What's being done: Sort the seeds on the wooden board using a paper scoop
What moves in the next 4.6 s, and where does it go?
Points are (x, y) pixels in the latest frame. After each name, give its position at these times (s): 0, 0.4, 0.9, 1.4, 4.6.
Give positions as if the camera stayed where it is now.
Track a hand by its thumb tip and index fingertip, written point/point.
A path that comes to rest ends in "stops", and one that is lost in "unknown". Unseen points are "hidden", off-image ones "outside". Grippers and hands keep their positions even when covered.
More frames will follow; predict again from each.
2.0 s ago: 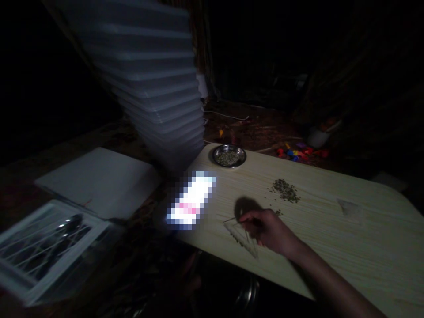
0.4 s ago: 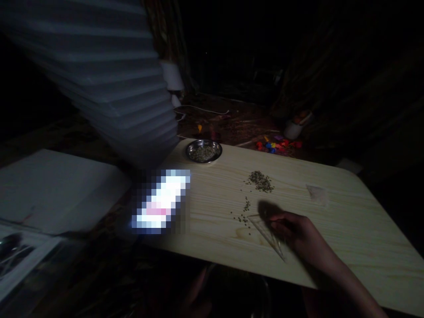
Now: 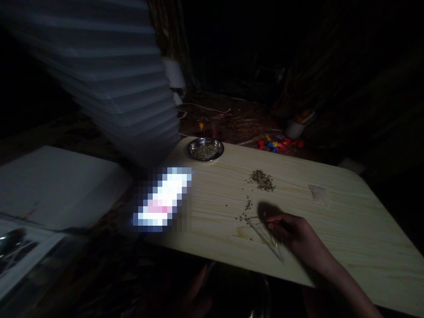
clear triangular scoop: (268, 233) (267, 234) (268, 237) (267, 230) (248, 225)
large steel bowl: hidden (237, 292) (237, 292) (236, 292) (221, 288)
right hand: (271, 226)/(266, 223) (273, 228)/(267, 225) (274, 229)/(267, 226) (273, 224)/(267, 222) (253, 218)/(247, 218)

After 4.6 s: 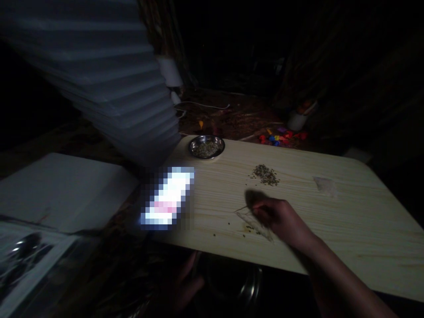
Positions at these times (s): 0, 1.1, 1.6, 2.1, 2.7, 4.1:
clear triangular scoop: (253, 220) (224, 232) (288, 215) (256, 193) (255, 215) (257, 222)
large steel bowl: (230, 281) (226, 281) (246, 285) (243, 285) (246, 289) (248, 289)
left hand: (197, 275)/(196, 250) (192, 279)/(191, 253) (208, 285)/(216, 268) (218, 271)/(219, 259) (220, 278)/(223, 266) (210, 290)/(220, 274)
right hand: (257, 212)/(251, 213) (231, 229)/(226, 231) (294, 206)/(291, 207) (262, 187)/(255, 188) (257, 206)/(250, 212) (265, 217)/(261, 220)

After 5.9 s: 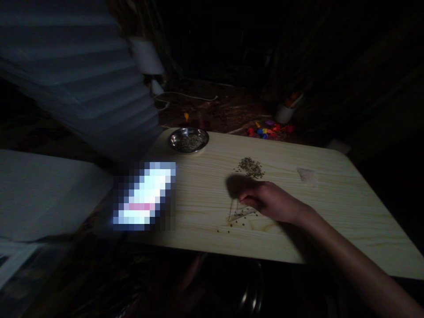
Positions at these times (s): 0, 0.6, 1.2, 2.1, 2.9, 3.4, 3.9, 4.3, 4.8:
clear triangular scoop: (239, 210) (238, 198) (264, 206) (264, 210) (230, 223) (218, 240) (270, 209) (263, 194) (245, 193)
left hand: (210, 275)/(214, 259) (210, 271)/(213, 254) (199, 282)/(205, 261) (195, 283)/(204, 260) (186, 285)/(193, 257) (184, 288)/(190, 259) unknown
right hand: (245, 203)/(241, 206) (246, 193)/(242, 196) (273, 201)/(268, 203) (274, 205)/(269, 207) (240, 215)/(235, 217) (233, 239)/(227, 242) (282, 205)/(279, 205) (271, 190)/(267, 189) (254, 187)/(248, 188)

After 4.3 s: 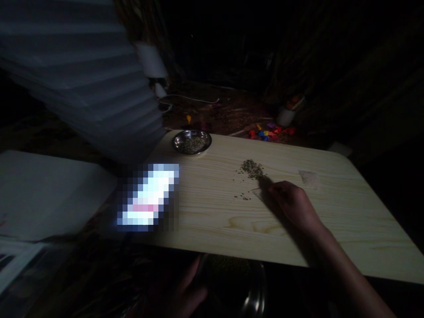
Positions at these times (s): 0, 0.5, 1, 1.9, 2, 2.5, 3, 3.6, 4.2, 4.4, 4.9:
clear triangular scoop: (266, 196) (247, 195) (236, 203) (258, 208) (251, 207) (239, 206) (240, 208) (240, 209) (241, 209) (241, 213) (239, 220)
left hand: (192, 290)/(200, 260) (194, 289)/(203, 263) (191, 290)/(201, 264) (192, 290)/(198, 259) (192, 291)/(200, 263) (197, 285)/(200, 259) (205, 288)/(206, 268) (203, 290)/(205, 272) (204, 281)/(204, 257) (196, 288)/(203, 262) (194, 288)/(201, 266)
right hand: (273, 192)/(269, 191) (256, 189)/(250, 190) (244, 196)/(239, 201) (268, 204)/(265, 207) (263, 204)/(260, 207) (249, 201)/(243, 204) (250, 202)/(243, 206) (249, 204)/(244, 209) (251, 204)/(246, 208) (249, 207)/(244, 210) (248, 213)/(243, 218)

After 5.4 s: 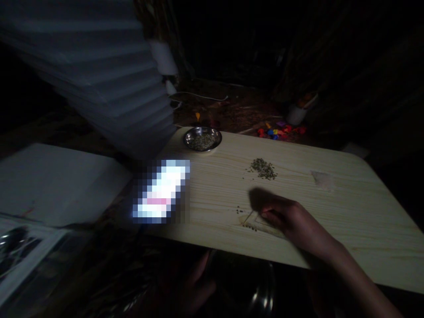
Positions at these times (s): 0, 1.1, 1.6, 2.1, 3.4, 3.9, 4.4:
clear triangular scoop: (257, 222) (265, 222) (252, 236) (262, 228) (250, 231) (250, 231) (259, 214)
right hand: (266, 217)/(263, 220) (271, 212)/(267, 214) (261, 228)/(256, 230) (270, 221)/(265, 220) (258, 224)/(253, 226) (259, 224)/(254, 225) (263, 205)/(259, 204)

